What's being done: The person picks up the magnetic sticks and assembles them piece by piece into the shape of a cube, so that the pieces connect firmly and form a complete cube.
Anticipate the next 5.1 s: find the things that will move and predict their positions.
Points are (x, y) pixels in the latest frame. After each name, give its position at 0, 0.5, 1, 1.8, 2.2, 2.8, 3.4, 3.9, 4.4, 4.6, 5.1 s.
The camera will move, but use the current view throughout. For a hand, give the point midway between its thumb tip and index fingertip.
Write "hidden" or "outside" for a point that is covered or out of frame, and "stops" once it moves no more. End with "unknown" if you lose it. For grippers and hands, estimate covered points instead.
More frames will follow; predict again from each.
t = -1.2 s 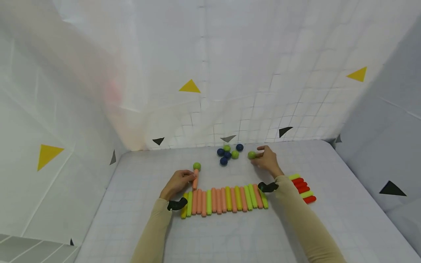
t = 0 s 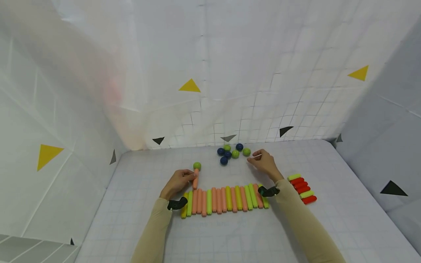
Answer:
green magnetic ball: (247, 152) (247, 152) (247, 152) (247, 152) (247, 152) (247, 152) (247, 152) (259, 154) (244, 164) (237, 165) (224, 168)
lime green magnetic stick: (265, 200) (265, 200) (264, 197) (252, 168) (233, 162) (210, 165) stops
right hand: (256, 158) (263, 179) (263, 189) (261, 160) (245, 157) (222, 162) (230, 162) (267, 152) (250, 166) (242, 168) (230, 172)

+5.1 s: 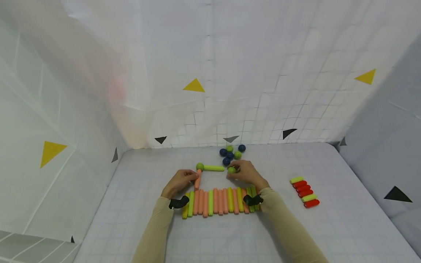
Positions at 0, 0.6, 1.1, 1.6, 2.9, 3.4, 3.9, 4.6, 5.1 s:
green magnetic ball: (200, 167) (200, 167) (199, 168) (200, 168) (196, 167) (192, 167) (189, 166) stops
green magnetic ball: (232, 171) (228, 170) (227, 171) (226, 171) (224, 169) (220, 167) (216, 163) (215, 161) (215, 160)
lime green magnetic stick: (214, 168) (213, 170) (213, 171) (213, 170) (211, 168) (206, 167) (203, 165) stops
left hand: (203, 176) (203, 177) (203, 177) (203, 177) (201, 175) (196, 173) stops
right hand: (232, 173) (228, 172) (227, 173) (226, 173) (231, 169) (230, 169) (230, 165) stops

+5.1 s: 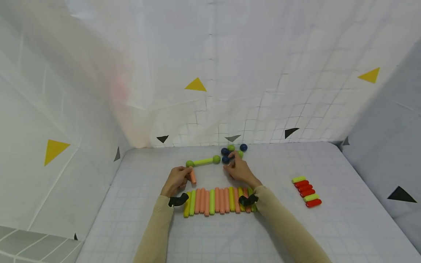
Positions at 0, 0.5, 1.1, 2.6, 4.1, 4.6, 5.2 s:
green magnetic ball: (216, 159) (216, 158) (216, 158) (216, 158) (210, 154) stops
pink magnetic stick: (207, 203) (207, 203) (207, 203) (216, 173) (219, 162) stops
left hand: (196, 171) (196, 171) (196, 171) (196, 171) (196, 173) (195, 174) (187, 166)
right hand: (231, 162) (210, 191) (209, 195) (219, 168) (231, 166) (231, 160) (228, 164)

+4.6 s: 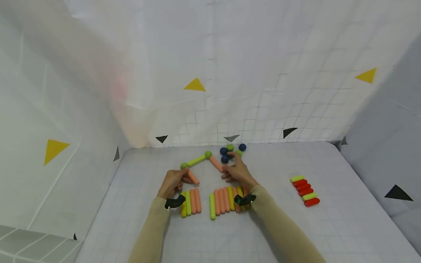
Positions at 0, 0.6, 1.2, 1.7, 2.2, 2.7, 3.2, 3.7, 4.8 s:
green magnetic ball: (184, 167) (185, 168) (185, 169) (185, 171) (187, 172) stops
dark blue magnetic ball: (225, 159) (227, 164) (227, 171) (225, 169) (225, 165) stops
left hand: (194, 173) (186, 166) (190, 168) (190, 169) (191, 171) stops
right hand: (230, 160) (227, 164) (227, 174) (226, 172) (227, 166) (227, 164) (229, 162) (234, 162) (201, 203)

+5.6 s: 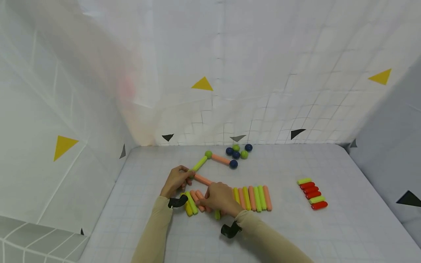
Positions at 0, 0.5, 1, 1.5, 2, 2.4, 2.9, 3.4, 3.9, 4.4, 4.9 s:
green magnetic ball: (191, 172) (191, 173) (192, 173) (192, 173) (192, 174) (192, 174) (192, 174) (192, 176) (189, 179) (193, 181) (193, 181)
green magnetic ball: (209, 154) (209, 154) (209, 154) (209, 154) (209, 154) (209, 154) (209, 154) (205, 155) (202, 157) stops
pink magnetic stick: (221, 159) (221, 159) (221, 159) (222, 158) (222, 158) (222, 158) (222, 158) (218, 159) (215, 159) (214, 157) (213, 156)
dark blue magnetic ball: (234, 164) (234, 164) (234, 164) (234, 162) (234, 162) (234, 162) (234, 162) (232, 161) (228, 161) (228, 158) (226, 156)
pink magnetic stick: (201, 198) (222, 173) (228, 174) (228, 174) (228, 175) (228, 175) (228, 175) (227, 174) (224, 174) (224, 171) (224, 169)
yellow magnetic stick: (187, 207) (187, 207) (187, 207) (187, 207) (190, 207) (204, 210) (203, 206) stops
lime green magnetic stick: (192, 203) (192, 203) (192, 203) (192, 203) (194, 202) (208, 205) stops
pink magnetic stick: (197, 201) (199, 200) (199, 200) (199, 200) (200, 200) (213, 203) stops
lime green magnetic stick: (218, 215) (218, 215) (218, 215) (218, 215) (218, 215) (219, 207) stops
left hand: (197, 172) (197, 173) (197, 172) (192, 169) (191, 177) (210, 179) (204, 175) (203, 180) (201, 179) (203, 181) (203, 182)
right hand: (206, 205) (226, 174) (233, 175) (233, 174) (233, 176) (232, 176) (233, 176) (232, 175) (233, 172) (229, 168) (230, 163)

